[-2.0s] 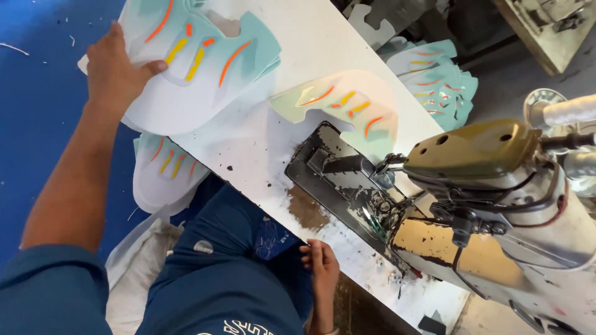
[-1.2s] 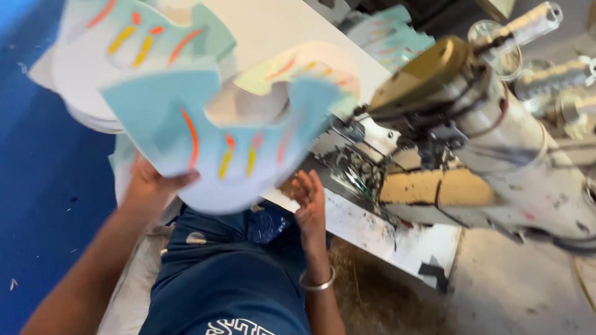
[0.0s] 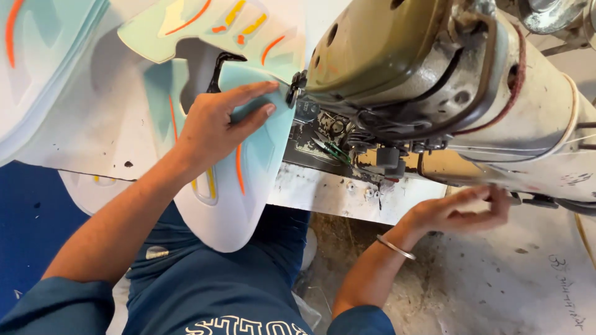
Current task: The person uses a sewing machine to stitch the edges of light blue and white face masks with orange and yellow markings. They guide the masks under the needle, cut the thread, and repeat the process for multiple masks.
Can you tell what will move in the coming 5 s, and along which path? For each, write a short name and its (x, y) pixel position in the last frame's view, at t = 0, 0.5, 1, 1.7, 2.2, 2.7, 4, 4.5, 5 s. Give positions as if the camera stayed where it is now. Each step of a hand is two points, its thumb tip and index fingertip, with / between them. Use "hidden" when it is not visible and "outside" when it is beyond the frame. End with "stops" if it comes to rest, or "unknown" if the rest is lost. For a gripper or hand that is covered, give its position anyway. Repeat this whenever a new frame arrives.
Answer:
light blue and white mask piece: (233, 26) (233, 26) outside hidden hidden hidden hidden hidden hidden
light blue and white mask piece: (219, 158) (214, 159) (211, 173) (197, 139) (189, 101) (206, 56) (160, 108) (204, 103) (215, 57)
dark metal sewing machine lever: (508, 196) (501, 192) (490, 198) stops
left hand: (271, 110)/(274, 85) (268, 109)/(272, 81) (265, 119)/(272, 95) (147, 143)/(144, 130) (149, 128)/(144, 105) (156, 79)/(145, 56) (206, 184)/(202, 154) (172, 172)/(185, 161) (236, 148)/(229, 107)
right hand: (483, 196)/(496, 192) (467, 189)/(474, 184) (313, 27)/outside (265, 155)/(261, 133) (268, 141)/(265, 117) (275, 135)/(265, 119) (279, 124)/(263, 128) (278, 126)/(264, 114) (280, 128)/(264, 116)

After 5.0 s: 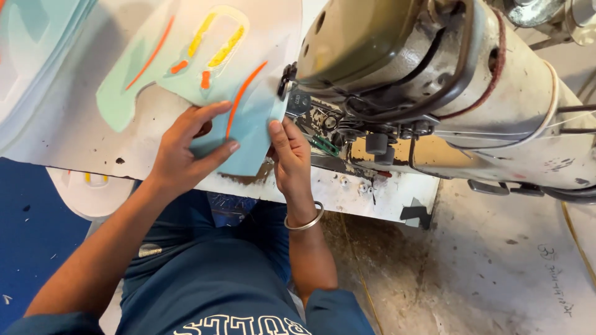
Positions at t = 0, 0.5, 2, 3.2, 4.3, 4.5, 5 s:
light blue and white mask piece: (210, 56) (213, 29) (204, 48) (204, 48) (204, 48) (204, 48) (228, 21)
light blue and white mask piece: (26, 51) (26, 51) outside (193, 195) (209, 170) (202, 167) (191, 177)
dark metal sewing machine lever: (488, 188) (488, 188) hidden hidden (463, 209) (482, 202) (482, 202)
left hand: (235, 146)/(226, 105) (250, 102)/(238, 48) (40, 67)/outside (212, 173)/(190, 139) (249, 130)/(253, 111) (245, 126)/(250, 107) (237, 128)/(243, 107)
right hand: (278, 125)/(261, 113) (279, 124)/(261, 121) (257, 159)/(257, 160) (266, 157)/(253, 151) (430, 194)/(452, 199) (440, 183)/(459, 184) (295, 41)/(295, 37)

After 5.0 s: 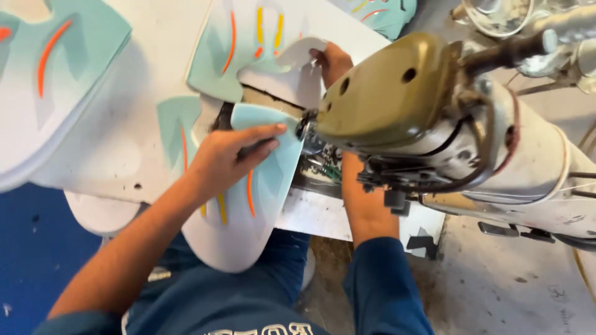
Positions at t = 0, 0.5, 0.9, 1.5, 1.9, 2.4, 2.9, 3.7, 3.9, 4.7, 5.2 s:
light blue and white mask piece: (261, 42) (271, 44) (271, 44) (265, 18) (265, 30) (265, 30) hidden hidden hidden hidden hidden
light blue and white mask piece: (228, 186) (234, 176) (243, 171) (243, 171) (236, 161) (222, 135) (234, 110) (246, 97) (246, 93) (248, 81) (278, 100)
green thread snips: (331, 171) (336, 166) (332, 156) (327, 153) (340, 167) stops
left hand: (271, 141)/(279, 122) (278, 134)/(286, 113) (273, 80)/(289, 62) (283, 61)/(286, 31) (158, 134)/(130, 113) (177, 152)/(173, 133) (180, 127)/(168, 104) (204, 104)/(185, 67) unknown
right hand: (315, 62)/(314, 58) (326, 158)/(335, 150) (331, 161)/(334, 155) (317, 153)/(325, 145) (283, 181)/(282, 159) (280, 172)/(279, 148) (284, 169)/(278, 147) (282, 165)/(271, 151) (295, 190)/(285, 178) (440, 182)/(432, 180) (311, 164)/(297, 154)

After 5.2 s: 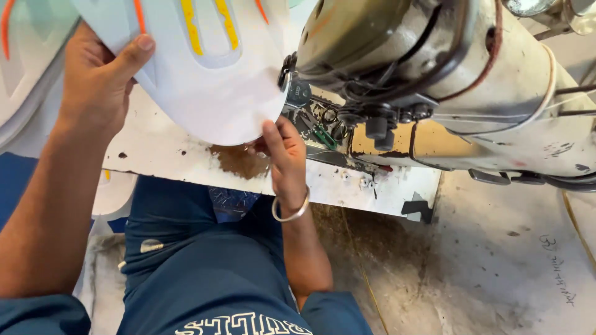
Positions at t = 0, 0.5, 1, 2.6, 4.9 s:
light blue and white mask piece: (205, 37) (177, 56) (148, 111) (213, 50) hidden
left hand: (149, 42)/(141, 16) (137, 86)/(123, 68) (199, 181)/(193, 151) (243, 85)/(230, 41) (168, 119)/(165, 125)
right hand: (270, 124)/(257, 116) (275, 117)/(260, 130) (261, 124)/(251, 119) (275, 124)/(259, 120) (408, 150)/(414, 150)

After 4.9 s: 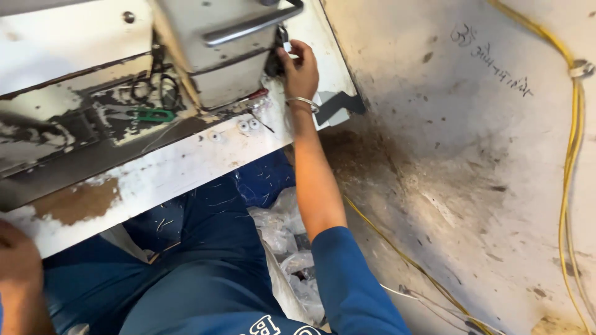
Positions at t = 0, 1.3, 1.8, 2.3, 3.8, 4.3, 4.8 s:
left hand: (8, 237)/(18, 242) outside outside outside/(2, 227) outside outside outside
right hand: (279, 50)/(290, 42) (286, 53)/(295, 36) (286, 51)/(291, 41) (284, 59)/(284, 46) (285, 76)/(292, 63) (292, 47)/(290, 44) (299, 51)/(305, 43)

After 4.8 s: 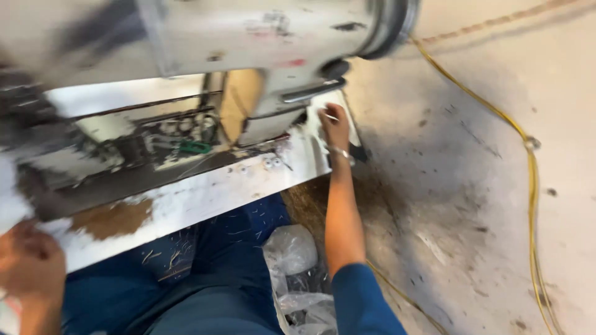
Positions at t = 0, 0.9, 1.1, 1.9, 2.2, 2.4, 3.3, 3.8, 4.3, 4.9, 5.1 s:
light blue and white mask piece: hidden outside outside (79, 271) (56, 263) (41, 264) (27, 269) (41, 278) (49, 251) outside outside
dark metal sewing machine lever: (312, 91) (312, 91) (312, 91) (312, 91) (312, 91) (299, 108) (245, 136) stops
left hand: (33, 241)/(34, 234) outside outside (77, 220)/(38, 191) (65, 197)/(45, 175) (58, 191)/(41, 170) (48, 197)/(25, 173) (40, 245)/outside (34, 295)/(34, 275) outside outside
right hand: (321, 109)/(325, 104) (141, 295)/(143, 285) (118, 292)/(115, 265) (117, 203)/(114, 209) (148, 177)/(148, 170) (293, 119)/(316, 103) (76, 104)/(41, 90) (172, 147)/(168, 146) (114, 235)/(108, 216) (101, 215)/(99, 186) (98, 212)/(92, 192)

